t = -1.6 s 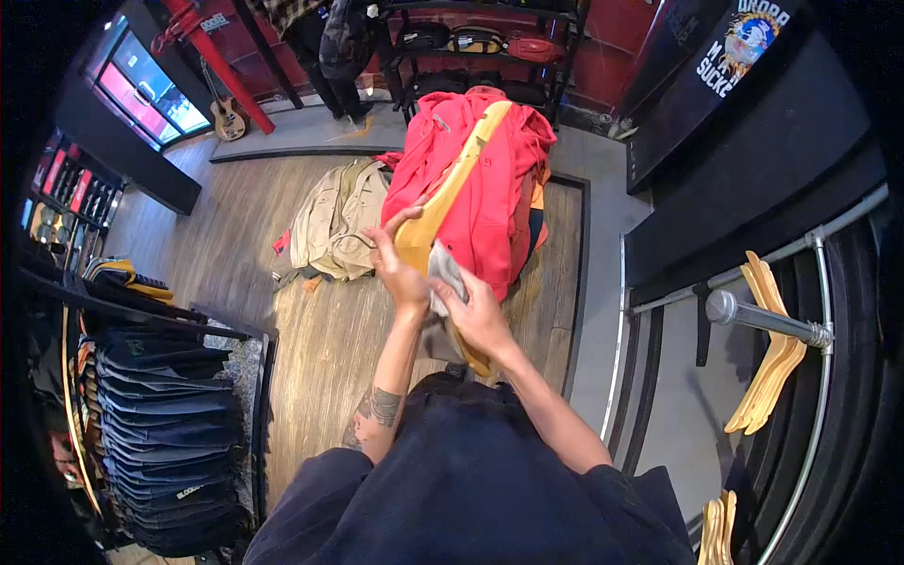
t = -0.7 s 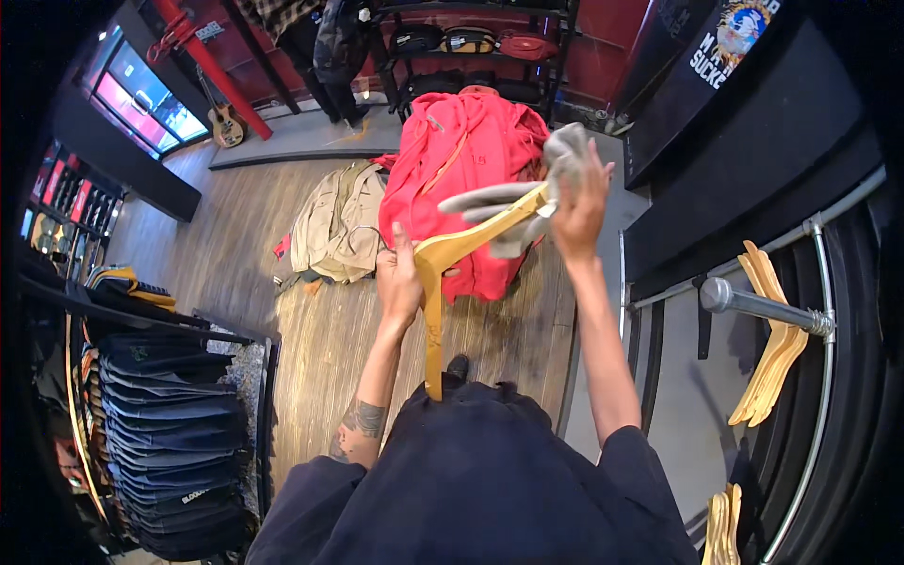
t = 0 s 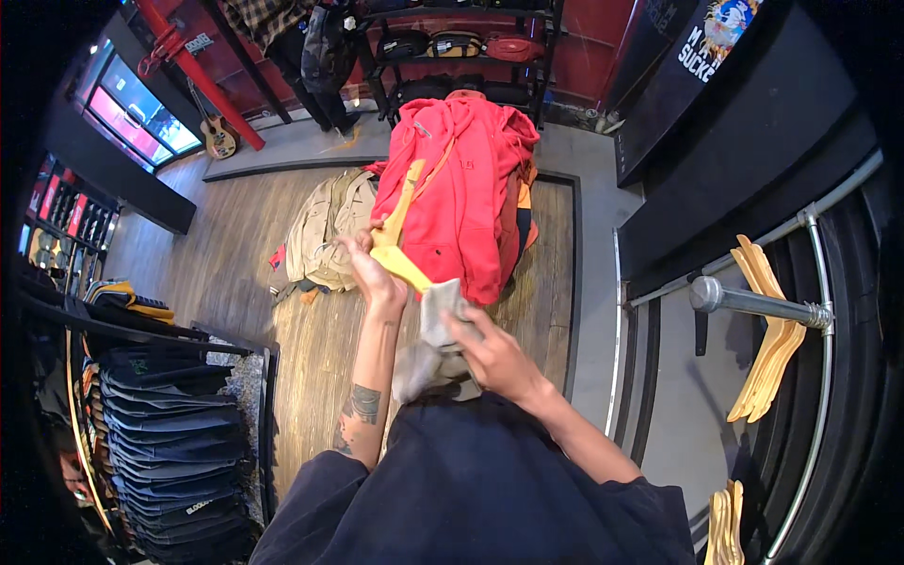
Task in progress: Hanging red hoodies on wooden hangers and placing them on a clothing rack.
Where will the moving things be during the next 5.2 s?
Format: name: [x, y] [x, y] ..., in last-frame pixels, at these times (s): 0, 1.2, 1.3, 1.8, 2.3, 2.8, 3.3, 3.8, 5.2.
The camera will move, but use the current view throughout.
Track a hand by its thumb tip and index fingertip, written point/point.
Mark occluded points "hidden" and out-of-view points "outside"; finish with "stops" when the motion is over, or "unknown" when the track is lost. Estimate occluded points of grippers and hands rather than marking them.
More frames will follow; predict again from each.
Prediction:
wooden hanger: [386, 250] [431, 245] [399, 253] [324, 233] [459, 294] [487, 340] [463, 315] [423, 293] [475, 227]
grey cloth: [435, 336] [417, 289] [414, 317] [487, 360] [479, 297] [485, 392] [519, 420] [550, 439] [822, 280]
left hand: [338, 236]/[376, 218] [402, 267]/[427, 251] [379, 256]/[415, 245] [300, 243]/[315, 226] [447, 277]/[455, 279] [494, 308]/[473, 322] [451, 264]/[434, 286] [411, 231]/[398, 254] [488, 191]/[470, 200]
right hand: [465, 347]/[446, 313] [423, 300]/[416, 285] [424, 331]/[418, 317] [507, 353]/[495, 335] [503, 291]/[511, 285] [485, 374]/[478, 349] [517, 414]/[521, 404] [562, 427]/[580, 420] [840, 306]/[848, 279]

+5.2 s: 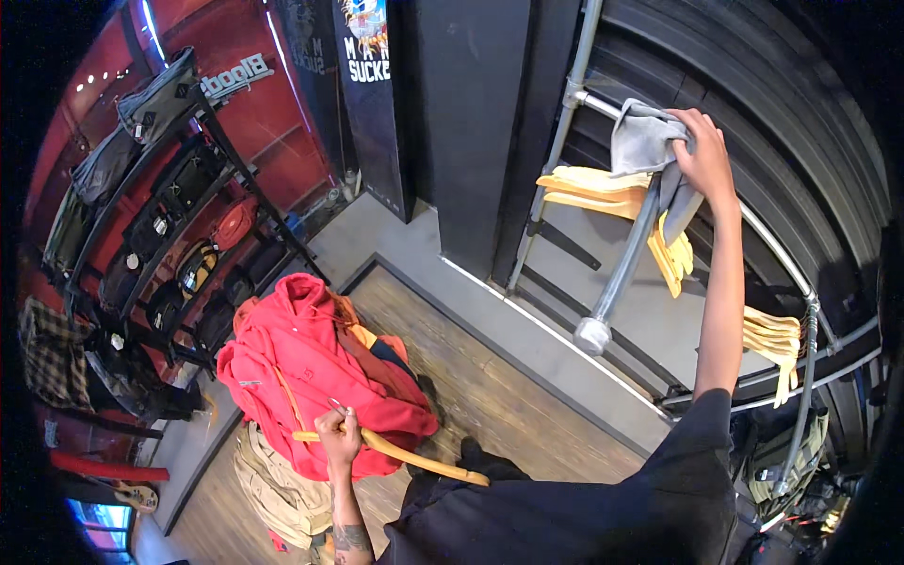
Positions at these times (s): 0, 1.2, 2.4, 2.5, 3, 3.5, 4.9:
wooden hanger: [374, 441] [387, 412] [321, 383] [311, 385] [291, 400] [285, 419] [278, 443]
grey cloth: [653, 153] [627, 223] stops
red zip-up hoodie: [314, 379] [314, 379] [286, 402] [281, 403] [271, 410] [282, 400] [272, 422]
left hand: [349, 408]/[347, 427] [352, 394]/[341, 416] [213, 410]/[209, 392] [211, 414]/[207, 394] [204, 427]/[201, 413] [235, 419]/[227, 412] [247, 465]/[243, 447]
right hand: [683, 145]/[670, 115] [389, 459]/[386, 395] [300, 401]/[316, 414] [291, 400]/[308, 412] [272, 406]/[295, 411] [268, 424]/[283, 427] [257, 447]/[268, 444]

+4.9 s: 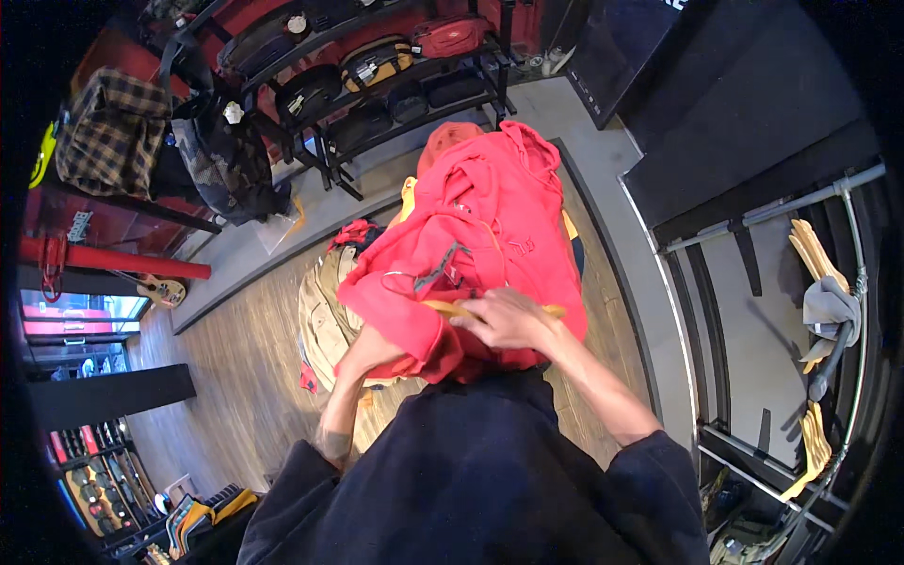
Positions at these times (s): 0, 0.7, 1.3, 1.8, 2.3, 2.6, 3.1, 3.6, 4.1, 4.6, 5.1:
wooden hanger: [449, 309] [417, 331] [414, 322] [464, 370] [504, 139] stops
red zip-up hoodie: [455, 282] [450, 311] [465, 305] [465, 315] [492, 249] [494, 240] [497, 255] [497, 270] [514, 313] stops
left hand: [422, 338]/[420, 309] [397, 377]/[393, 347] [414, 352]/[399, 317] [423, 403]/[424, 337] [472, 157]/[469, 133] [455, 315]/[433, 294] [453, 374]/[461, 371] [464, 380]/[473, 374] [535, 424]/[535, 415] [519, 418]/[521, 415] [522, 425]/[520, 411]
right hand: [462, 322]/[466, 318] [502, 256]/[505, 244] [483, 396]/[483, 323] [532, 392]/[535, 363] [535, 193]/[542, 168] [532, 315]/[545, 299] [500, 382]/[499, 375] [505, 402]/[502, 401] [549, 429]/[542, 422] [536, 429]/[530, 423] [537, 429]/[531, 422]

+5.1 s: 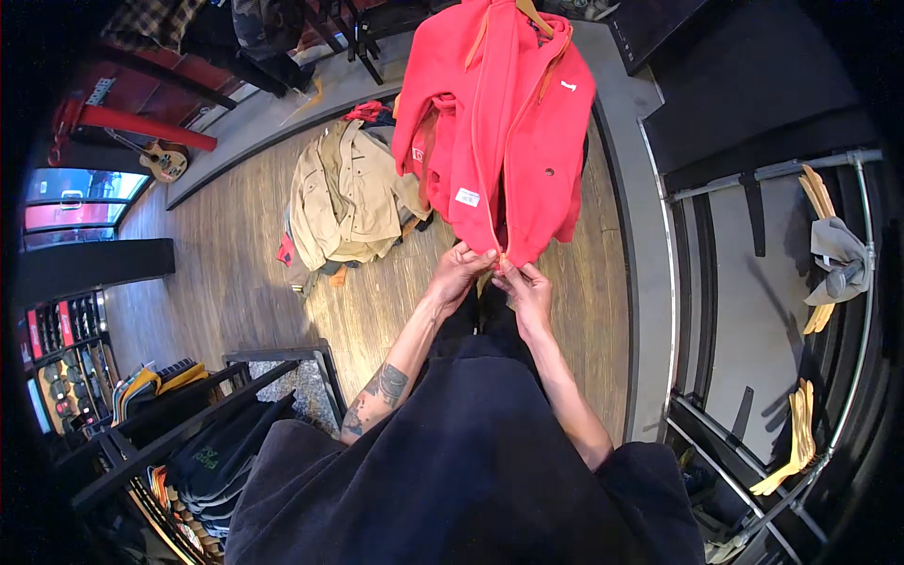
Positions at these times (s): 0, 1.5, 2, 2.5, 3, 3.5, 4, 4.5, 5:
wooden hanger: [530, 10] [530, 10] [530, 10] [530, 10] [536, 5] outside outside [503, 38] [507, 13]
red zip-up hoodie: [499, 127] [490, 127] [492, 122] [497, 125] [494, 113] [501, 87] [466, 57] [483, 81] [495, 76]
left hand: [492, 252]/[493, 239] [479, 254]/[489, 250] [471, 263]/[484, 261] [468, 311]/[468, 310] [442, 234]/[434, 236] [407, 42]/[404, 42] [314, 10]/[336, 31] outside outside
right hand: [508, 264]/[503, 257] [489, 269]/[487, 251] [480, 268]/[481, 261] [540, 106]/[543, 102] [555, 38]/[564, 34] [548, 5]/outside outside [544, 27]/[534, 5] [531, 7]/outside

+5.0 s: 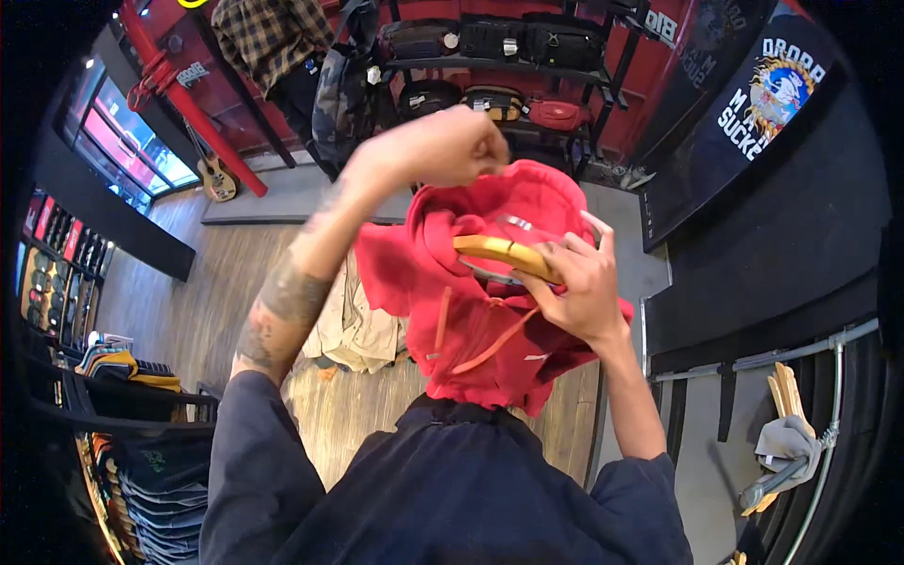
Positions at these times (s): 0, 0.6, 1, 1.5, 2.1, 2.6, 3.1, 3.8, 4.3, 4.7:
wooden hanger: [511, 254] [538, 194] stops
red zip-up hoodie: [487, 304] [502, 283] stops
left hand: [492, 155]/[481, 159] [479, 220]/[470, 203] [504, 273]/[502, 241] [486, 271]/[476, 272] [516, 251]/[512, 252] [516, 255]/[515, 250] [511, 257]/[512, 252] [509, 245]/[514, 247] [516, 230]/[521, 232] [495, 217]/[495, 215]
right hand: [521, 273]/[533, 252] [545, 212]/[558, 197] [502, 285]/[522, 255] [520, 277]/[529, 290] [505, 265]/[499, 269] [521, 246]/[522, 248] [526, 245]/[535, 235] [526, 242]/[522, 243] [520, 246]/[524, 232] [577, 255]/[576, 245]

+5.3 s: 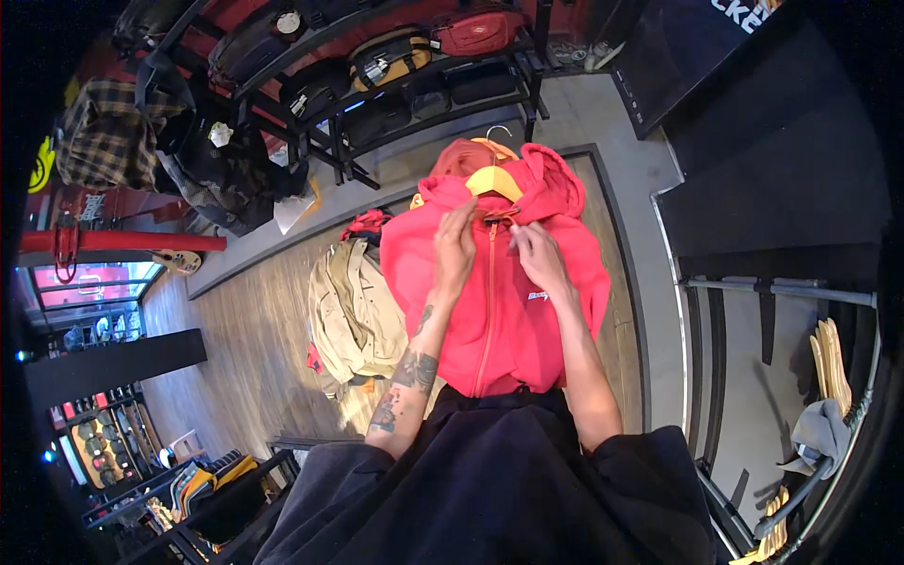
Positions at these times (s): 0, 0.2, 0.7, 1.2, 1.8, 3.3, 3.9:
left hand: [470, 216]/[476, 211] [490, 207]/[491, 196] [479, 216]/[457, 197] [448, 226]/[446, 228] [478, 201]/[483, 207] [499, 219]/[504, 216] [487, 215]/[493, 207]
right hand: [515, 234]/[520, 238] [521, 205]/[516, 210] [523, 211]/[511, 218] [537, 216]/[526, 219] [532, 216]/[517, 221] [508, 214]/[507, 211] [498, 226]/[500, 222]

